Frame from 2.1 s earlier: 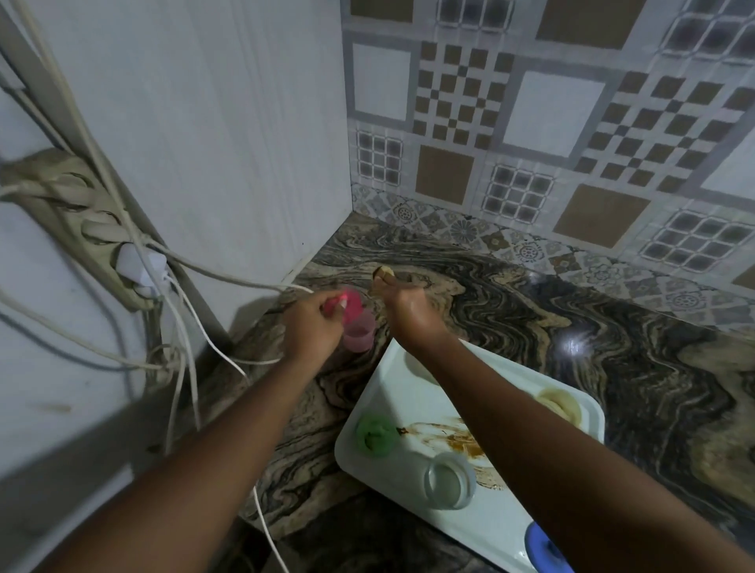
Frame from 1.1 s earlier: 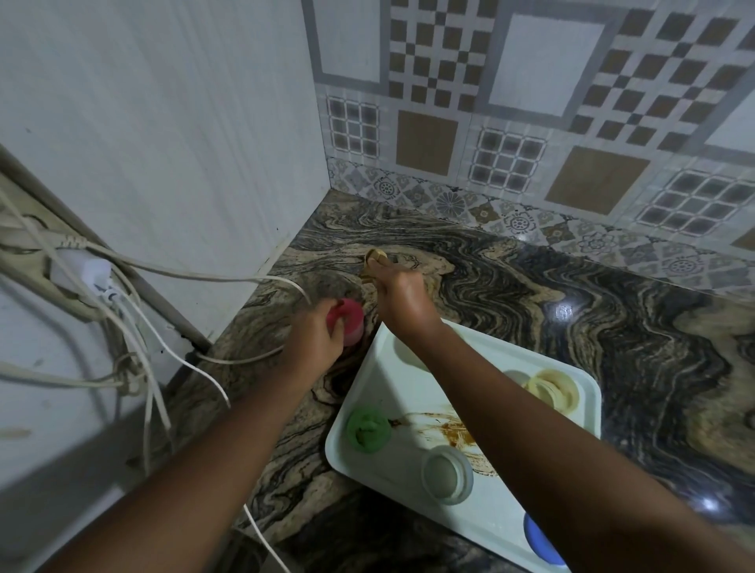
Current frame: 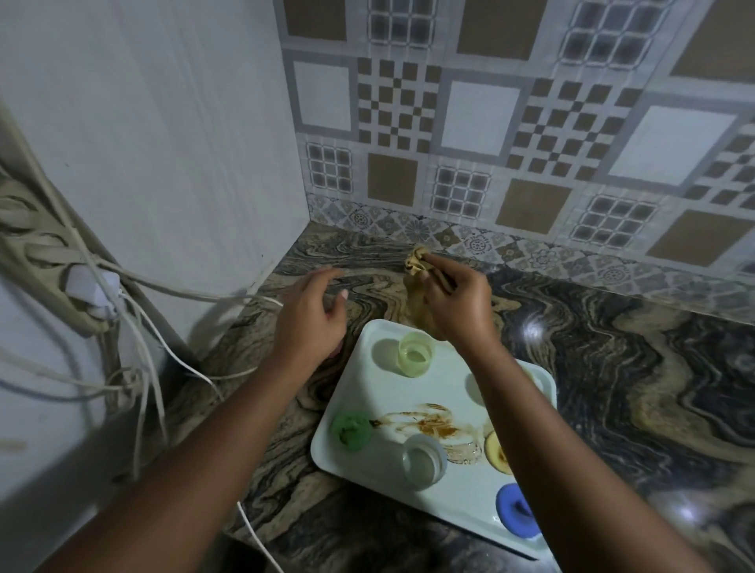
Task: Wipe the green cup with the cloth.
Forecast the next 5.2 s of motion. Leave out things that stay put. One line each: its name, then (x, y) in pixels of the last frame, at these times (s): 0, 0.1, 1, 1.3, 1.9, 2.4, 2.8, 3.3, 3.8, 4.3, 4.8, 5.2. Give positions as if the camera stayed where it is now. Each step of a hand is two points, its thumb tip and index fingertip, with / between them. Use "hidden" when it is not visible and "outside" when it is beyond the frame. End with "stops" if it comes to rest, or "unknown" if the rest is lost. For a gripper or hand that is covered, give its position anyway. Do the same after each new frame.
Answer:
yellowish-brown cloth: (420, 292) (432, 306) (479, 353) (469, 337) (487, 318) (499, 311) (500, 306) (515, 303) (522, 302) (544, 304) (538, 305) (544, 301)
translucent green cup: (414, 353) (414, 353) (449, 342) (460, 327) (470, 315) (478, 302) (482, 309) (501, 300) (510, 300) (547, 311) (543, 313) (551, 307)
left hand: (343, 290)/(338, 269) (362, 297)/(360, 276) (420, 340)/(427, 343) (439, 302)/(437, 296) (427, 275)/(435, 268) (445, 268)/(460, 251) (468, 276)/(475, 252) (456, 262)/(470, 245) (458, 260)/(472, 237) (466, 264)/(481, 241) (460, 275)/(477, 256) (461, 267)/(478, 246)
right hand: (425, 272)/(425, 257) (441, 284)/(438, 268) (486, 333)/(481, 315) (457, 337)/(468, 295) (430, 358)/(473, 297) (439, 337)/(481, 287) (437, 336)/(477, 294) (456, 331)/(506, 275) (473, 323)/(515, 276) (490, 332)/(539, 276) (485, 335)/(530, 279) (491, 331)/(531, 274)

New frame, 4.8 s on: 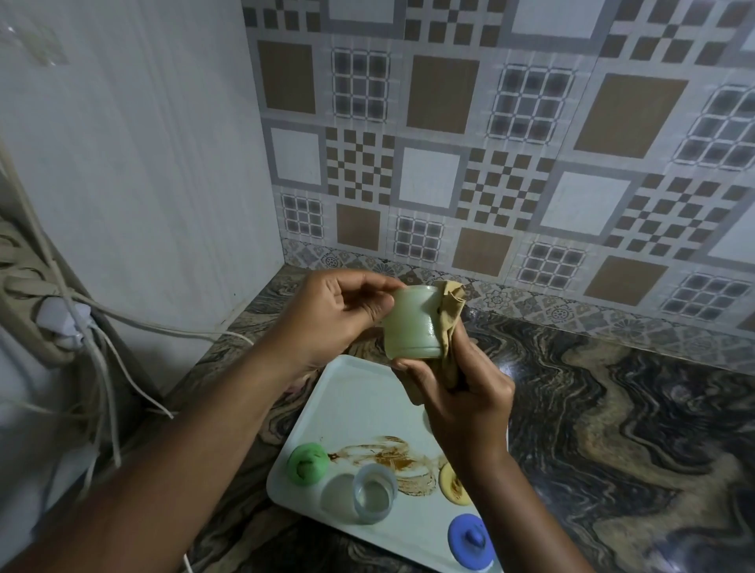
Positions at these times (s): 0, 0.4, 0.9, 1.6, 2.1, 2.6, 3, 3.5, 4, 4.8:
yellowish-brown cloth: (449, 327) (453, 324) (445, 319) (434, 310) (432, 310) (439, 309) (429, 309) (434, 304) (427, 309) (434, 311)
translucent green cup: (414, 321) (416, 316) (410, 309) (402, 322) (400, 324) (409, 323) (401, 320) (401, 314) (398, 321) (402, 309)
left hand: (387, 303)/(400, 287) (387, 296)/(401, 279) (383, 290)/(397, 273) (404, 293)/(413, 277) (407, 295)/(417, 275) (408, 294)/(420, 273) (395, 296)/(406, 278) (402, 289)/(411, 274) (401, 296)/(407, 278) (377, 293)/(391, 276)
right hand: (404, 352)/(447, 307) (407, 348)/(448, 303) (404, 343)/(449, 296) (392, 349)/(431, 305) (397, 348)/(426, 309) (397, 350)/(437, 305) (390, 351)/(435, 299) (387, 344)/(438, 293) (384, 349)/(427, 299) (399, 342)/(436, 290)

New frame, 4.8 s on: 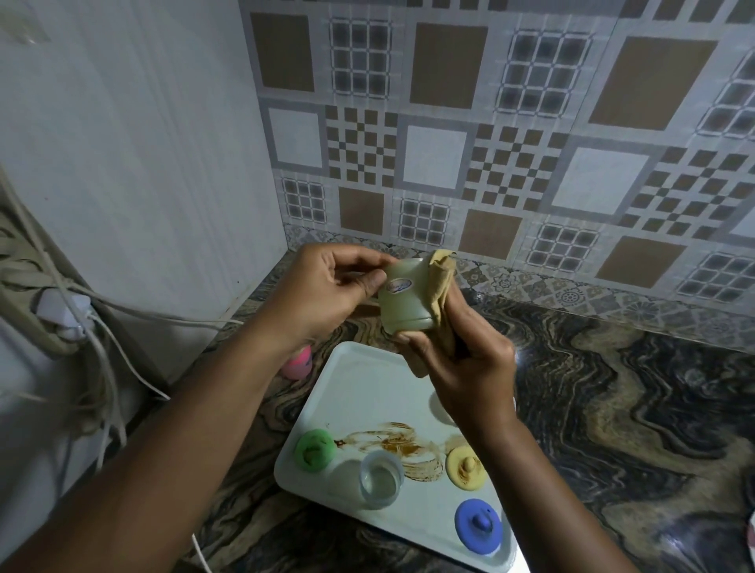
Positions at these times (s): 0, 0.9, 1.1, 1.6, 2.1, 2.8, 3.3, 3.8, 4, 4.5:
yellowish-brown cloth: (440, 298) (442, 290) (438, 286) (435, 289) (446, 284) (446, 284) (431, 328) (414, 311) (400, 310) (363, 292)
translucent green cup: (406, 297) (408, 283) (408, 300) (405, 307) (412, 298) (412, 288) (404, 286) (369, 295) (360, 296) (332, 296)
left hand: (380, 280)/(394, 261) (383, 270)/(396, 255) (411, 275)/(415, 254) (411, 282)/(417, 262) (408, 270)/(416, 251) (392, 265)/(405, 250) (378, 269)/(383, 262) (354, 281)/(359, 273) (348, 285)/(350, 280) (331, 298)/(331, 300)
right hand: (404, 330)/(442, 275) (412, 317)/(457, 268) (400, 325)/(437, 281) (396, 333)/(434, 281) (406, 326)/(452, 275) (407, 324)/(453, 269) (446, 291)/(442, 272) (439, 277)/(418, 272) (417, 275)/(399, 280) (367, 277)/(363, 296)

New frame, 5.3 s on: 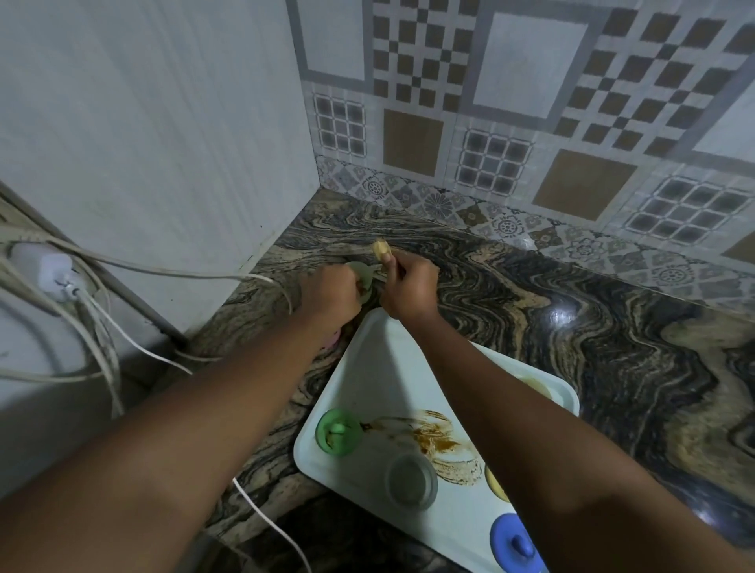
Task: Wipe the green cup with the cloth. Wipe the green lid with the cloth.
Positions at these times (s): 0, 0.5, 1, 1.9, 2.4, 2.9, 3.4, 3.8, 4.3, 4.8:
yellowish-brown cloth: (382, 258) (403, 311) (391, 404) (381, 408) (411, 388) (416, 362) (412, 370) (433, 361) (423, 362) (428, 370)
green lid with knob: (337, 432) (337, 432) (343, 437) (362, 385) (382, 368) (389, 331) (378, 307) (396, 340) (392, 321) (397, 322)
left hand: (352, 293)/(352, 289) (345, 287)/(345, 275) (346, 424)/(344, 393) (349, 358)/(350, 360) (367, 348)/(385, 348) (364, 321)/(389, 313) (352, 311)/(377, 292) (372, 327)/(400, 304) (370, 304)/(398, 297) (374, 304)/(399, 294)
right hand: (393, 257)/(389, 278) (424, 274)/(407, 281) (396, 374)/(382, 385) (387, 376)/(379, 360) (414, 348)/(402, 321) (438, 335)/(423, 313) (423, 339)/(416, 329) (435, 316)/(427, 294) (438, 321)/(431, 300) (437, 322)/(431, 300)

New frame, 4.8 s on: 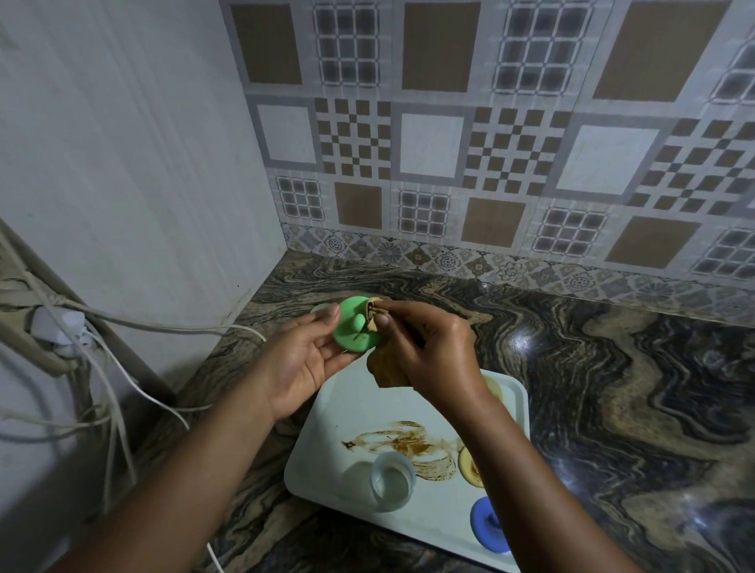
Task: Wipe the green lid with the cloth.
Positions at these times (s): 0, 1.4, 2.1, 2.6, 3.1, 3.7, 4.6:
yellowish-brown cloth: (385, 354) (395, 343) (403, 344) (399, 350) (398, 348) (389, 343) (394, 333)
green lid with knob: (357, 324) (362, 305) (366, 313) stops
left hand: (338, 312)/(357, 306) (343, 306)/(361, 303) (352, 325)/(367, 309) (345, 315)/(360, 307) (346, 314)/(352, 306) (342, 310)/(362, 303) (350, 306)/(369, 302)
right hand: (386, 318)/(379, 303) (395, 305)/(386, 292) (401, 301)/(393, 296) (392, 315)/(383, 304) (396, 318)/(387, 307) (389, 320)/(380, 308) (396, 309)/(387, 299)

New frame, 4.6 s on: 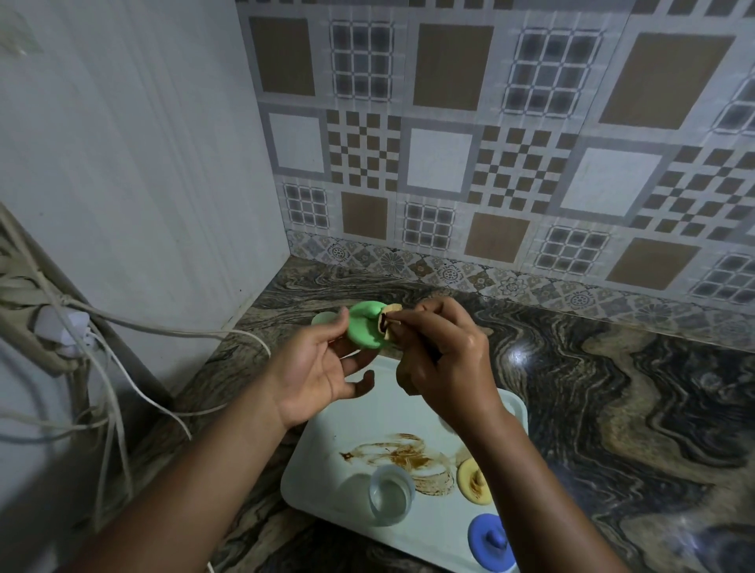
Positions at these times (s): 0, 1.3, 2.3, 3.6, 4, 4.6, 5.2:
yellowish-brown cloth: (401, 346) (380, 328) (399, 324) (398, 325) (395, 335) (403, 316) (390, 331)
left hand: (357, 317)/(375, 314) (354, 315)/(373, 309) (358, 319)/(369, 313) (359, 318)/(370, 313) (360, 319)/(373, 317) (370, 331)/(370, 320) (366, 320)/(380, 316)
right hand: (403, 322)/(394, 312) (389, 328)/(382, 315) (407, 317)/(402, 306) (409, 319)/(401, 308) (404, 329)/(397, 317) (414, 314)/(406, 303) (401, 335)/(394, 322)

